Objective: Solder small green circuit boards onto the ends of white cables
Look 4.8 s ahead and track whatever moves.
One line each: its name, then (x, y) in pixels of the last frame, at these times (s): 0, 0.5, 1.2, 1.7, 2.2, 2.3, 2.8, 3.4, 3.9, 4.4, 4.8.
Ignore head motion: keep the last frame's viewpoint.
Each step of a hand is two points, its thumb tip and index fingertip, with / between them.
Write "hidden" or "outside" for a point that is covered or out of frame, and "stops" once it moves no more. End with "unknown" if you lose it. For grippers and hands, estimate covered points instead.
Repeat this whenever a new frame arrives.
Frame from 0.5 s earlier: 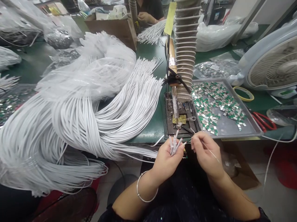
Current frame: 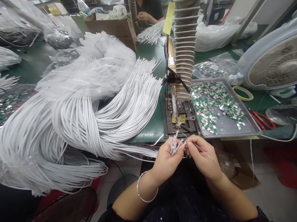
bunch of white cables: (174, 147) (176, 149) (176, 148) (179, 151) (168, 143) (166, 142) (167, 138) (168, 139) (168, 138) (167, 132) (167, 129)
thin solder wire: (207, 155) (212, 157) (207, 154) (207, 149) (212, 136) (212, 136) (211, 146) (199, 150) (198, 148) (201, 152) (200, 151)
small green circuit board: hidden hidden hidden hidden hidden (202, 118) (195, 133) (182, 137) (181, 138) (179, 131) (179, 127)
left hand: (185, 145)/(182, 149) (185, 148)/(183, 151) (184, 147)/(182, 151) (183, 147)/(184, 152) (178, 140)/(178, 145) (178, 138)/(178, 144) (180, 136)/(178, 141) (179, 138)/(178, 143) (177, 137)/(178, 136) (177, 132)/(176, 133) (176, 129)/(176, 129)
right hand: (187, 143)/(186, 147) (186, 144)/(188, 149) (190, 141)/(188, 142) (197, 138)/(193, 139) (203, 122)/(200, 120) (204, 121)/(200, 120) (198, 134)/(195, 133) (186, 139)/(184, 139) (188, 139)/(184, 137) (189, 143)/(185, 137) (187, 138)/(181, 134)

